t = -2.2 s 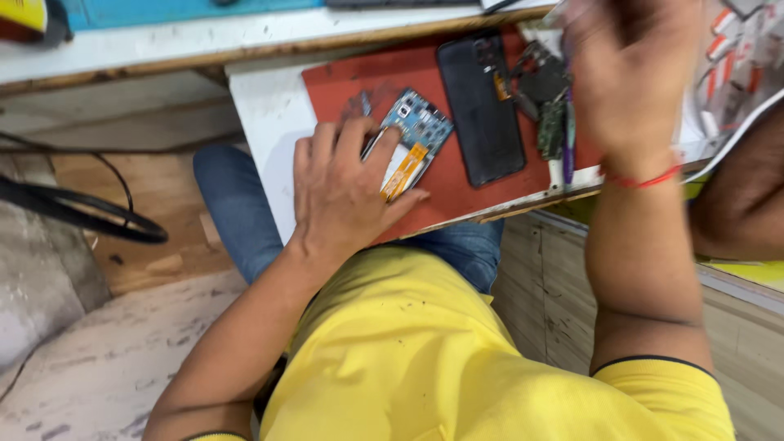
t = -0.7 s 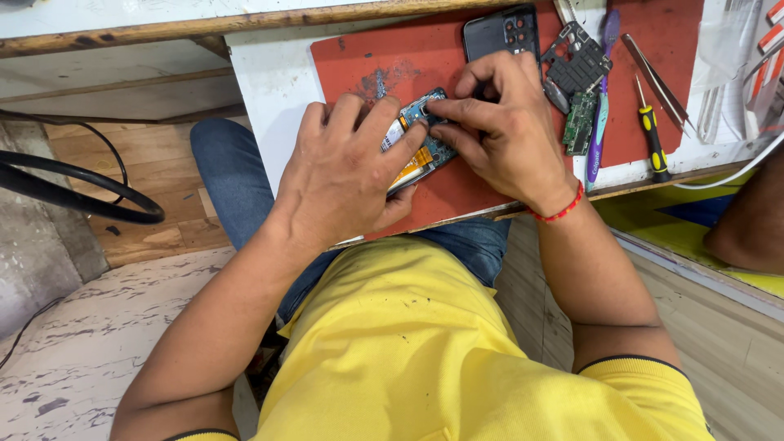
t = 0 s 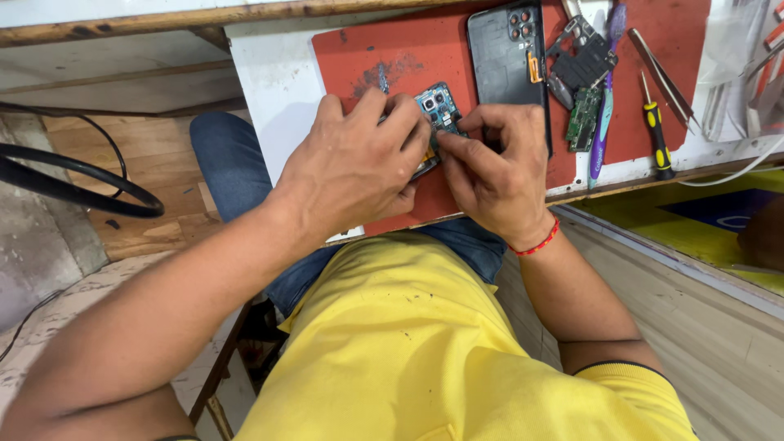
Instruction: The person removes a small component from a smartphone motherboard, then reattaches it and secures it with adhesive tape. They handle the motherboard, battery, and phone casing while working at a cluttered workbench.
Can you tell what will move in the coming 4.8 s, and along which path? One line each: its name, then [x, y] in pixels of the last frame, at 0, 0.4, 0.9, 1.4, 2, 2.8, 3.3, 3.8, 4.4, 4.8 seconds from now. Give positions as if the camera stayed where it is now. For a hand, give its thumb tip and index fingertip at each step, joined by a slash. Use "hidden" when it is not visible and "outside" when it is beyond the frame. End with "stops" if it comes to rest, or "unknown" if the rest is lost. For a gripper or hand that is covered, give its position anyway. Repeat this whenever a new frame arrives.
opened smartphone with exposed motherboard and battery: [407, 142] [406, 141] [404, 142] [406, 141] [407, 142] [412, 142] [404, 154] [425, 214] [430, 226] [432, 225]
left hand: [401, 182]/[410, 121] [406, 188]/[412, 123] [409, 187]/[412, 124] [408, 190]/[413, 126] [412, 191]/[405, 135] [421, 178]/[388, 114] [399, 163]/[380, 150] [399, 188]/[412, 189] [414, 208]/[419, 197] [417, 205]/[419, 198]
right hand: [446, 145]/[441, 136] [452, 138]/[450, 125] [448, 142]/[430, 119] [450, 144]/[432, 123] [456, 125]/[452, 115] [460, 124]/[460, 119] [493, 121]/[491, 119] [456, 180]/[471, 139] [471, 190]/[480, 180] [454, 195]/[452, 183]

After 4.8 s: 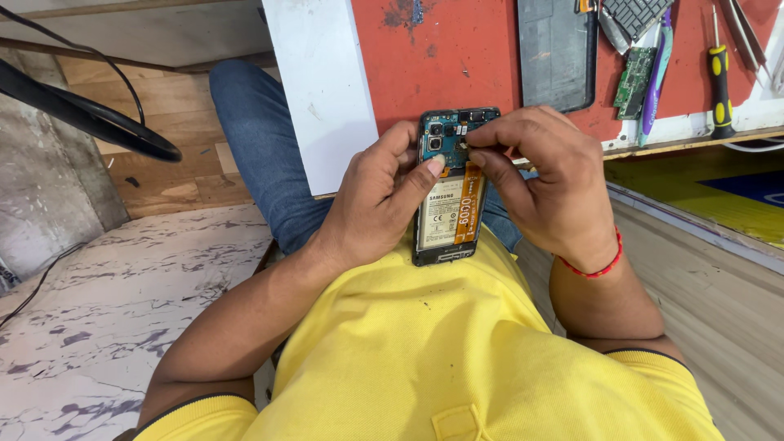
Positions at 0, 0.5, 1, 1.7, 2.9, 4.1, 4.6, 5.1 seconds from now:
opened smartphone with exposed motherboard and battery: [453, 185] [452, 187] [453, 186] [458, 188] [461, 194] [469, 205] stops
left hand: [439, 162]/[441, 156] [440, 162]/[449, 149] [438, 159]/[450, 146] [443, 162]/[452, 155] [451, 171]/[454, 163] [455, 191]/[455, 181] [452, 196]/[452, 183] [449, 194]/[456, 173]
right hand: [481, 153]/[480, 138] [467, 159]/[462, 144] [472, 159]/[468, 140] [467, 157]/[467, 143] [466, 168]/[496, 113] [474, 178]/[515, 131] [474, 182]/[512, 132] [467, 174]/[502, 123]

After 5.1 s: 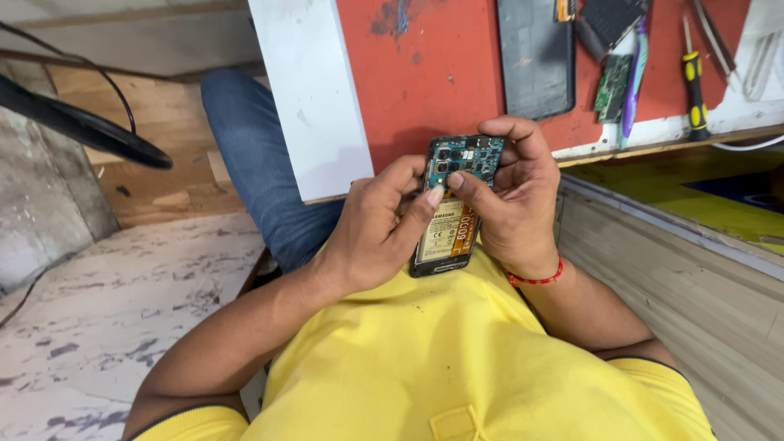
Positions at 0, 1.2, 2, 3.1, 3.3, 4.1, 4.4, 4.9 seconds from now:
opened smartphone with exposed motherboard and battery: [454, 205] [413, 97] [409, 74] [406, 71] [408, 69] [415, 67] [412, 68] [410, 89]
left hand: [439, 193]/[446, 174] [400, 92]/[388, 53] [421, 151]/[426, 80] [418, 147]/[425, 78] [421, 148]/[424, 78] [424, 147]/[416, 80] [425, 134]/[391, 56] [396, 96]/[380, 58]
right hand: [457, 175]/[488, 125] [454, 134]/[461, 105] [451, 102]/[441, 60] [451, 92]/[435, 62] [469, 100]/[448, 69] [521, 85]/[515, 71] [442, 143]/[457, 100] [424, 147]/[442, 102]

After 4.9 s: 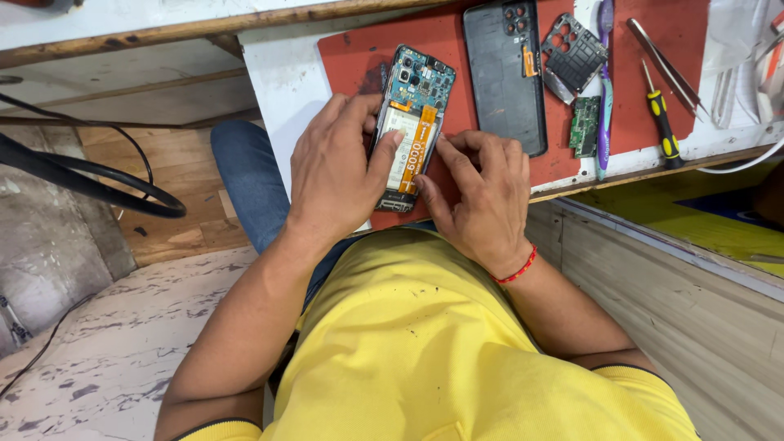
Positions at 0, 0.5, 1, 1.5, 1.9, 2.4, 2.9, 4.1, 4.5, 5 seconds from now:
opened smartphone with exposed motherboard and battery: [408, 127] [413, 159] [386, 154] [401, 169] [415, 181] [409, 186] [408, 212] [407, 146] [405, 130] [392, 173]
left hand: [395, 135]/[378, 101] [390, 165]/[395, 142] [360, 158]/[369, 133] [390, 191]/[378, 166] [412, 209]/[391, 196] [402, 210]/[387, 192] [404, 226]/[396, 196] [415, 150]/[395, 117] [414, 141]/[393, 92] [405, 174]/[386, 133]
right hand: [423, 179]/[438, 139] [480, 135]/[484, 93] [467, 151]/[464, 133] [455, 171]/[454, 152] [457, 161]/[465, 164] [447, 170]/[454, 170] [437, 212]/[437, 169] [437, 134]/[443, 105] [427, 116]/[439, 85] [431, 186]/[457, 110]

